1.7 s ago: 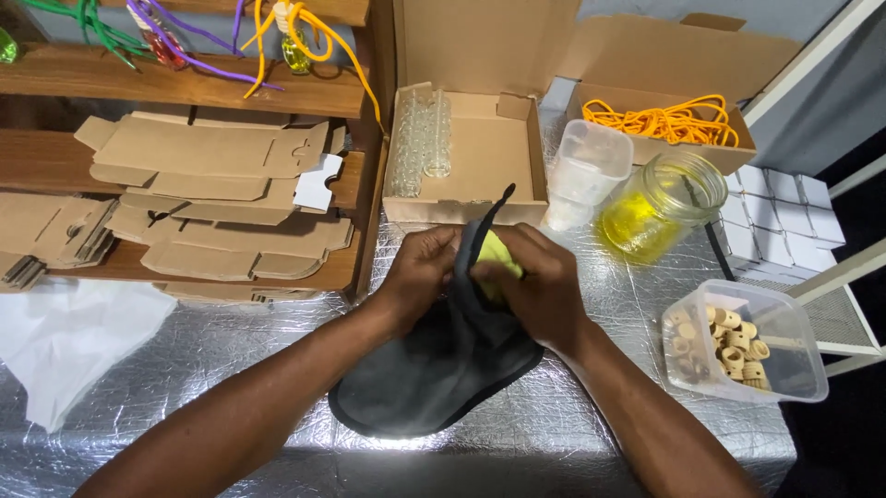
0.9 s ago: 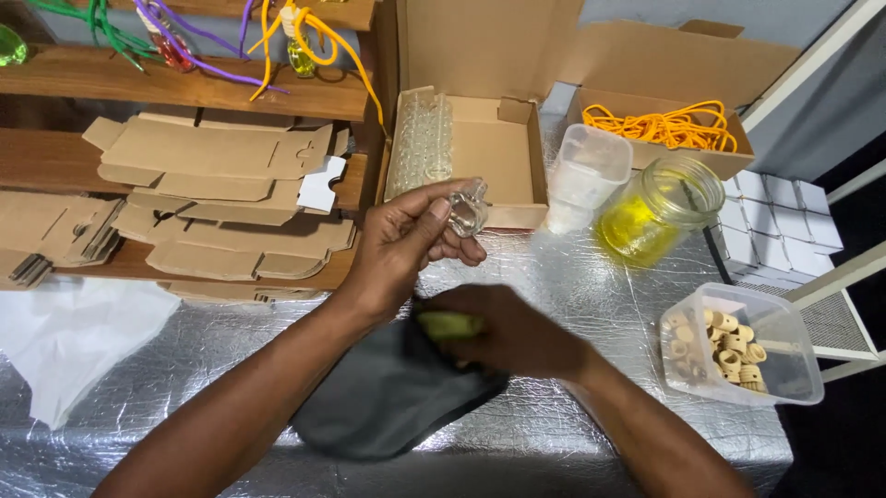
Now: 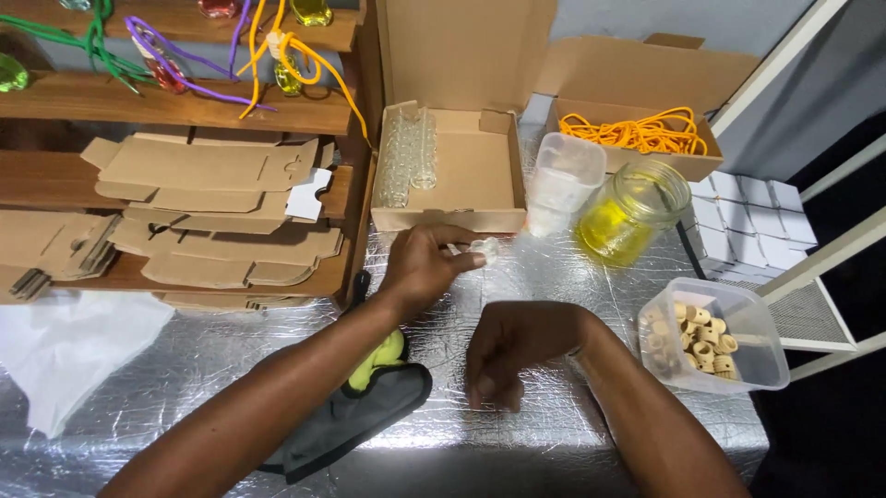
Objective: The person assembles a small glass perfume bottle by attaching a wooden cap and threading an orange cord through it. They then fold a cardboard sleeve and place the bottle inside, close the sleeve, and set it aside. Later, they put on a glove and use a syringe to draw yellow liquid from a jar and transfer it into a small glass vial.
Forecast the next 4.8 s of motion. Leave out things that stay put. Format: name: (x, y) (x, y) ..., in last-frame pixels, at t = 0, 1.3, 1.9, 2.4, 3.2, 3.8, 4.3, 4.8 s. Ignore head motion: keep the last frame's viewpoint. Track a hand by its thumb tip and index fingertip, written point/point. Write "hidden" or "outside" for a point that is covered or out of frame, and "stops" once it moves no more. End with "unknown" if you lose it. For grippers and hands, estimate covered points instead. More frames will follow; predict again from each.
small clear glass bottle: (483, 252) (462, 254) stops
plastic syringe: hidden hidden hidden (661, 138) (654, 190) hidden hidden hidden
left hand: (484, 261)/(479, 244) (643, 482)/(644, 466) (672, 484)/(682, 497) (621, 193)/(606, 202) (634, 191)/(630, 179) (650, 187)/(637, 173) (655, 192)/(639, 175) (633, 192)/(635, 186)
right hand: (483, 391)/(468, 401) (565, 167)/(568, 163) (595, 152)/(608, 144) (652, 156)/(654, 137) (667, 191)/(664, 173) (664, 203)/(656, 193) (647, 205)/(661, 200) (652, 207)/(653, 196)

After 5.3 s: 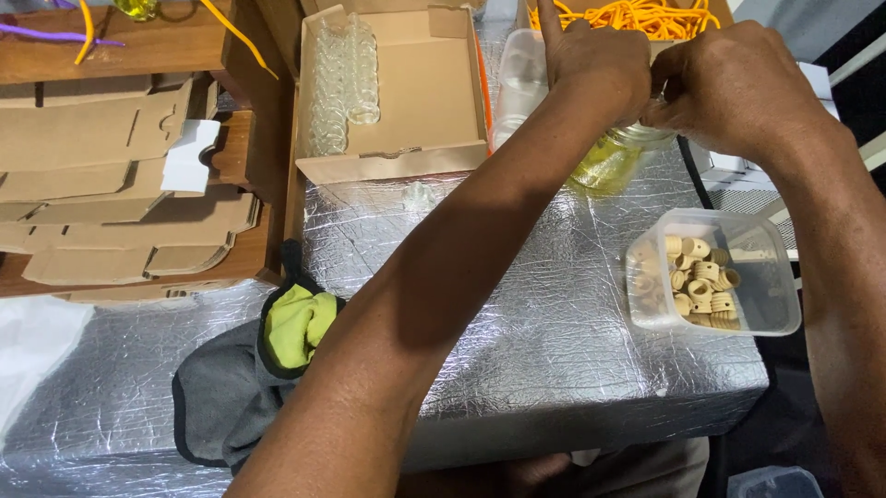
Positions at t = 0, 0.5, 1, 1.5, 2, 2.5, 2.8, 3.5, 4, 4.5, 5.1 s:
plastic syringe: hidden hidden hidden (664, 98) (678, 84) (717, 46) (719, 37) (668, 60) (493, 85) (480, 129) (470, 142)
left hand: (629, 94)/(627, 87) (625, 94)/(627, 90) (624, 92)/(631, 87) (613, 91)/(627, 87) (657, 115)/(628, 101) (689, 89)/(676, 91) (681, 87)/(682, 73) (424, 225)/(406, 185) (420, 205)/(420, 195) (433, 216)/(432, 191) (437, 219)/(436, 201)
right hand: (646, 105)/(657, 93) (664, 109)/(662, 92) (674, 96)/(671, 82) (693, 77)/(696, 58) (729, 60)/(720, 42) (733, 40)/outside (688, 63)/outside (651, 63)/outside (483, 89)/(547, 5) (477, 125)/(545, 53) (472, 137)/(523, 62)

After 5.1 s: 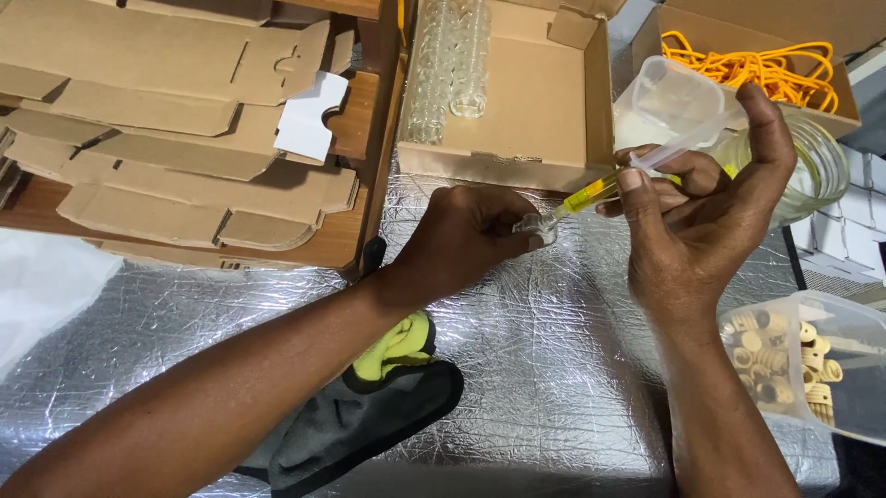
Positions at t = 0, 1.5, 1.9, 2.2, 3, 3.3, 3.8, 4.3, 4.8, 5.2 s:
right hand: (633, 168)/(744, 101) (615, 172)/(728, 99) (614, 172)/(723, 99) (611, 173)/(719, 97) (613, 175)/(718, 96) (613, 174)/(717, 98) (612, 175)/(715, 97) (612, 174)/(713, 97) stops

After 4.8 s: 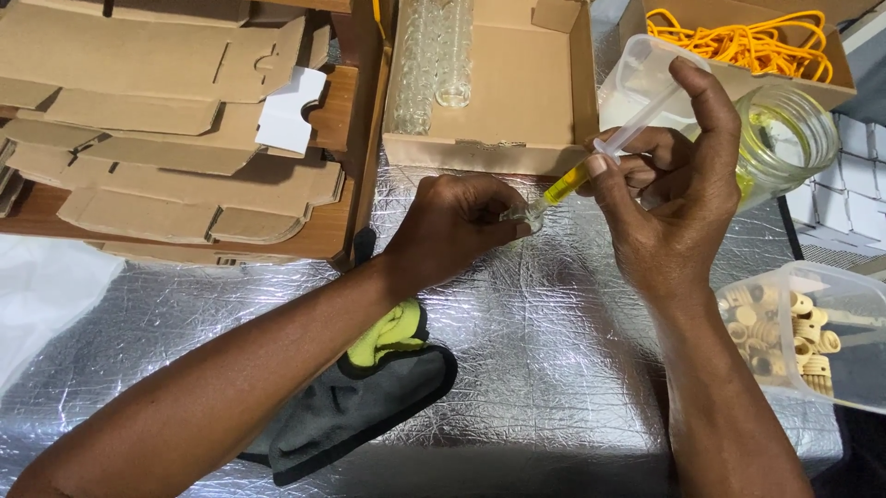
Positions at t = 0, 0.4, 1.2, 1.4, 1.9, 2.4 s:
right hand: (591, 152)/(681, 71) (593, 153)/(678, 73) (593, 152)/(671, 75) (595, 152)/(673, 77) (594, 164)/(682, 91) (593, 162)/(677, 89)

